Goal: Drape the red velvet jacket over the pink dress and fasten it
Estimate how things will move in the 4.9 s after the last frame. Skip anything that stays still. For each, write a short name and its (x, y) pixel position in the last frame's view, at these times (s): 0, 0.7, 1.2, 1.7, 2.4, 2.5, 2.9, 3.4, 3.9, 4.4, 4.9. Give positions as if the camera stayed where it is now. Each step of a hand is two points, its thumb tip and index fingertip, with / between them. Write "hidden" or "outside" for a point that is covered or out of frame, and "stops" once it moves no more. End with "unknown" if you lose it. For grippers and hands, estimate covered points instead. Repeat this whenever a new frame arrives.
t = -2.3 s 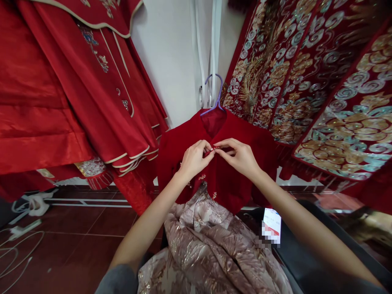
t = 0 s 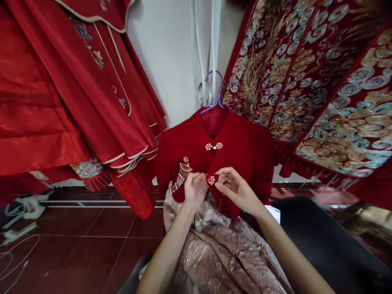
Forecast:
left hand: (199, 171)/(206, 181) (186, 168)/(185, 165) (190, 168)/(188, 164) (189, 168)/(189, 163) (192, 191)/(192, 186) (191, 191)/(192, 185) (194, 189)/(192, 186) (194, 191)/(194, 187) (189, 188)/(190, 184) (189, 188)/(190, 186) (194, 188)/(193, 187)
right hand: (217, 184)/(218, 176) (196, 172)/(199, 169) (194, 165)/(194, 163) (194, 163)/(193, 162) (201, 191)/(201, 189) (201, 191)/(198, 189) (199, 185)/(195, 184) (197, 185)/(194, 183) (203, 184)/(198, 183) (204, 191)/(201, 185) (202, 194)/(199, 185)

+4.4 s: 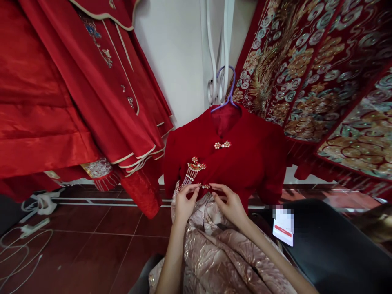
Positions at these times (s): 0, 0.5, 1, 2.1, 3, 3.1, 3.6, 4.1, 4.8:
red velvet jacket: (225, 158) (225, 159) (225, 159) (232, 160) (248, 166) (244, 170) (235, 129) (234, 144) (269, 199)
pink brocade dress: (216, 249) (216, 249) (216, 249) (216, 249) (216, 249) (216, 249) (216, 249) (216, 249) (231, 220)
left hand: (198, 189)/(199, 187) (203, 189)/(202, 188) (208, 193)/(206, 193) (224, 154)/(225, 151) (224, 144)/(224, 144) (209, 142)/(211, 139) (201, 143)/(184, 129) (172, 124)/(180, 132) (183, 124)/(187, 125)
right hand: (214, 193)/(210, 186) (212, 196)/(209, 186) (214, 197)/(212, 187) (230, 188)/(231, 185) (234, 128)/(247, 107) (232, 132)/(248, 104) (281, 133)/(277, 123) (264, 153)/(265, 152) (276, 127)/(271, 123)

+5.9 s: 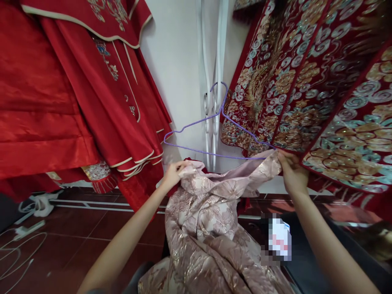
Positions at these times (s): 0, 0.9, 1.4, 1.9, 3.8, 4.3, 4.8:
red velvet jacket: (241, 203) (241, 203) (241, 203) (241, 203) (242, 202) (232, 182) (221, 160)
left hand: (188, 162)/(190, 166) (189, 145)/(190, 151) (203, 150)/(204, 154) (159, 156)/(163, 160) (182, 177)/(180, 177) unknown
right hand: (279, 156)/(279, 153) (288, 167)/(289, 161) (261, 132)/(258, 126) (256, 133)/(252, 128) unknown

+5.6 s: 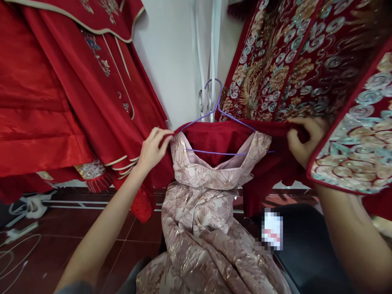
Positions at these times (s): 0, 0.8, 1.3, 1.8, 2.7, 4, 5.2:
red velvet jacket: (220, 140) (217, 154) (219, 152) (216, 166) (215, 168) (212, 162) (211, 159)
left hand: (170, 137)/(173, 132) (208, 154)/(207, 146) (207, 156)/(203, 151) (206, 155)/(206, 152) (207, 153)/(208, 155) (184, 164)/(189, 166) (186, 167)/(187, 164)
right hand: (292, 130)/(286, 122) (213, 167)/(218, 143) (220, 156)/(222, 152) (213, 153)/(212, 150) (211, 154)/(212, 145) (199, 185)/(198, 174) (190, 164)/(189, 159)

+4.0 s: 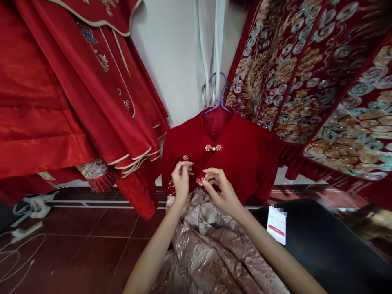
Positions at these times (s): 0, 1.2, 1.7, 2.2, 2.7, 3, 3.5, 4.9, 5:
left hand: (188, 162)/(193, 164) (190, 165)/(191, 162) (188, 186)/(190, 181) (188, 180)/(182, 171) (185, 181)/(182, 178) (185, 178)/(185, 176) (187, 180)/(186, 176) (192, 178)/(189, 178) (191, 178)/(190, 178)
right hand: (206, 184)/(204, 172) (195, 162)/(193, 157) (213, 184)/(211, 179) (209, 192)/(208, 188) (198, 191)/(194, 189) (191, 177)/(186, 175) (190, 175)/(186, 174) (207, 193)/(201, 189) (207, 193)/(202, 189)

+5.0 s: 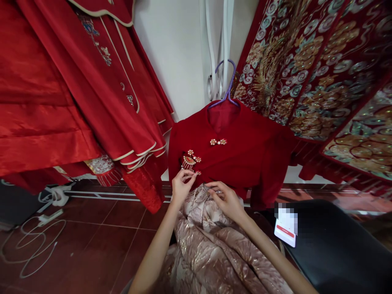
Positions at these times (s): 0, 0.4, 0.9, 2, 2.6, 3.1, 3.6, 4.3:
red velvet jacket: (228, 154) (228, 154) (230, 154) (235, 157) (228, 164) (228, 129) (229, 146) (183, 187)
pink brocade dress: (214, 245) (214, 245) (214, 245) (214, 245) (214, 245) (214, 245) (214, 245) (222, 221)
left hand: (196, 175)/(194, 175) (192, 158)/(192, 157) (195, 157)/(194, 156) (223, 146)/(223, 146) (208, 137)/(210, 130) (176, 135)/(180, 122) (184, 157)/(184, 154) (189, 127)/(190, 122)
right hand: (211, 191)/(206, 187) (211, 191)/(206, 186) (213, 190)/(207, 185) (218, 186)/(211, 182) (227, 129)/(242, 107) (285, 139)/(287, 120) unknown

